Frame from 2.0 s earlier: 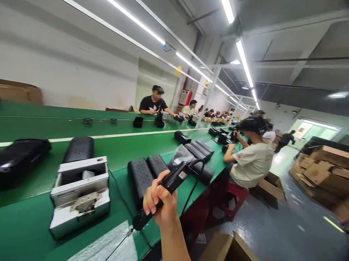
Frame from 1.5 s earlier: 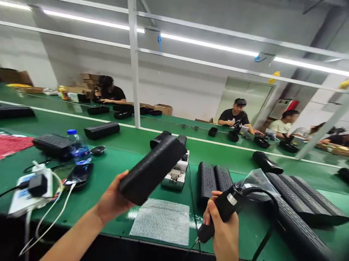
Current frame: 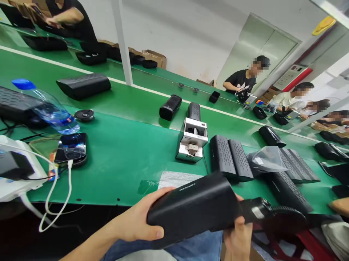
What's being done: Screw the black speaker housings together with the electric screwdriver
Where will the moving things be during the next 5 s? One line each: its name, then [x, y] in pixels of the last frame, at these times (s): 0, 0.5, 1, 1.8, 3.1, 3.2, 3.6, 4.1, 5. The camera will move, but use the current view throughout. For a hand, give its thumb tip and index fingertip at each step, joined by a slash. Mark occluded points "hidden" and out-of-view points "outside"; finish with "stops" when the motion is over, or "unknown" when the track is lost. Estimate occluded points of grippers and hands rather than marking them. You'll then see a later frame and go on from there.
black electric screwdriver: [248, 212] [278, 229] [293, 211] [227, 188] [245, 146] [247, 140] [231, 121] [222, 121] hidden
black speaker housing: [194, 209] [190, 180] [191, 183] [191, 180] [192, 190] stops
left hand: [164, 237]/[176, 189] [167, 189]/[179, 170] [167, 192]/[180, 186] [171, 186]/[182, 168] [175, 210]/[173, 165] [175, 213]/[172, 164] [174, 210]/[171, 165] [176, 210]/[173, 165] [178, 210]/[173, 165]
right hand: [236, 212]/[229, 194] [281, 220]/[267, 213] [250, 195]/[257, 191] [215, 183]/[217, 174] unknown

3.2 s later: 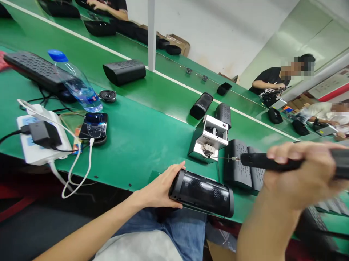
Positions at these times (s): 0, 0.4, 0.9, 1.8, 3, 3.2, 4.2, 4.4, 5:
black electric screwdriver: [294, 162] [277, 133] [268, 132] hidden hidden [216, 147] [255, 150] [277, 145] [270, 130]
right hand: [312, 144]/[318, 150] [258, 122]/[264, 123] [242, 130]/[253, 122] unknown

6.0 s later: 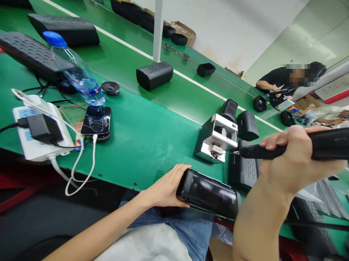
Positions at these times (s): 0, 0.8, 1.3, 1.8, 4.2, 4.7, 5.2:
black electric screwdriver: [297, 147] [294, 145] [292, 166] [282, 167] hidden hidden [299, 153]
black speaker housing: [208, 194] [208, 194] [209, 195] [209, 195] [204, 218] [210, 206] [209, 198]
left hand: [187, 208]/[193, 169] [188, 209]/[193, 169] [189, 208]/[194, 170] [188, 210]/[194, 170] [166, 230]/[175, 205] [180, 212]/[192, 187] [185, 210]/[191, 171]
right hand: [289, 133]/[303, 135] [282, 133]/[293, 134] [291, 146]/[307, 147] [270, 152]/[286, 151] unknown

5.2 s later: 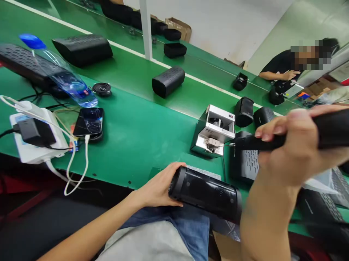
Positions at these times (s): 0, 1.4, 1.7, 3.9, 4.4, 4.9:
black electric screwdriver: [294, 134] outside outside outside [312, 115] [302, 105]
black speaker housing: [206, 194] [202, 190] [196, 189] [207, 193] stops
left hand: [181, 207]/[186, 167] [174, 197]/[183, 166] [173, 190]/[181, 163] [181, 206]/[186, 164] stops
right hand: [286, 114]/[303, 118] [330, 158]/outside outside outside [274, 102]/[283, 107] [245, 109]/[260, 103]

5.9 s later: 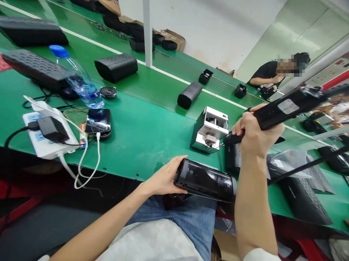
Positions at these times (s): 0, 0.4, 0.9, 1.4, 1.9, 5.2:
black electric screwdriver: [273, 116] [295, 135] [330, 163] [309, 165] [307, 164] hidden

